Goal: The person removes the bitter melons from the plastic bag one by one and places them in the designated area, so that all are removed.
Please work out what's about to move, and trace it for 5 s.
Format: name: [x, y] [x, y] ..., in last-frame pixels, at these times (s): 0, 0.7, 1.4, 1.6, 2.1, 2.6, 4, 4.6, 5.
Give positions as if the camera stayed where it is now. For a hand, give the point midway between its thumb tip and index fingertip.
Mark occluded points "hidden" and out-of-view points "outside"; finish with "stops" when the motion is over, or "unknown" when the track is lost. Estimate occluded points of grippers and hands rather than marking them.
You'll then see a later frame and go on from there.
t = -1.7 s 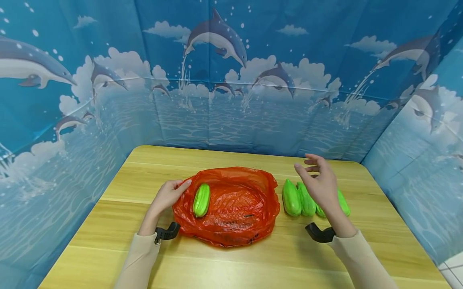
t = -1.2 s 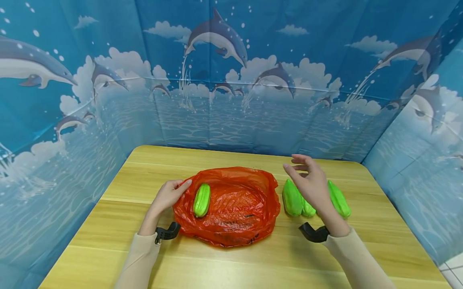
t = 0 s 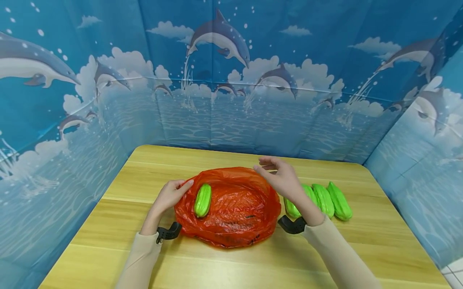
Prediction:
right hand: [263, 164] [243, 173] [227, 177] [223, 179] [217, 184] [214, 188] [211, 195] stops

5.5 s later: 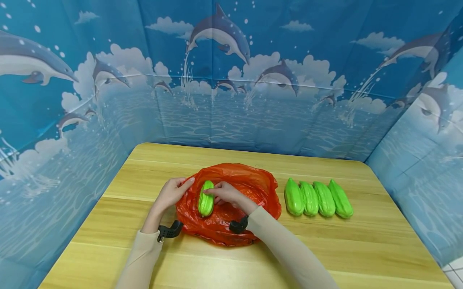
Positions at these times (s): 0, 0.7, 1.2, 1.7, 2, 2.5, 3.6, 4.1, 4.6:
green bitter melon: [207, 198] [210, 197] [212, 197] [215, 194] [217, 192] [223, 189] [251, 180] [274, 173] [286, 170]
right hand: [215, 192] [215, 191] [218, 188] [222, 184] [224, 182] [231, 180] [259, 169] [283, 162] [295, 160]

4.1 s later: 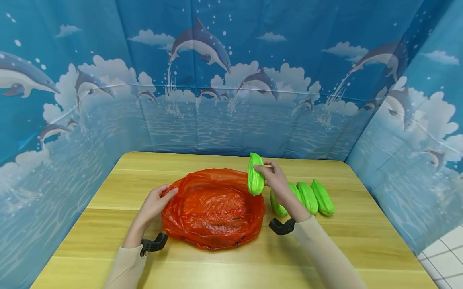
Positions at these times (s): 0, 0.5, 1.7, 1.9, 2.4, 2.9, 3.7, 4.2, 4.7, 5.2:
green bitter melon: [256, 174] [267, 171] [299, 171] [303, 172] [312, 173] [321, 176] [332, 181] [335, 186] [336, 190] [336, 194]
right hand: [265, 163] [277, 161] [308, 160] [312, 161] [322, 163] [331, 166] [340, 172] [343, 177] [344, 182] [345, 185]

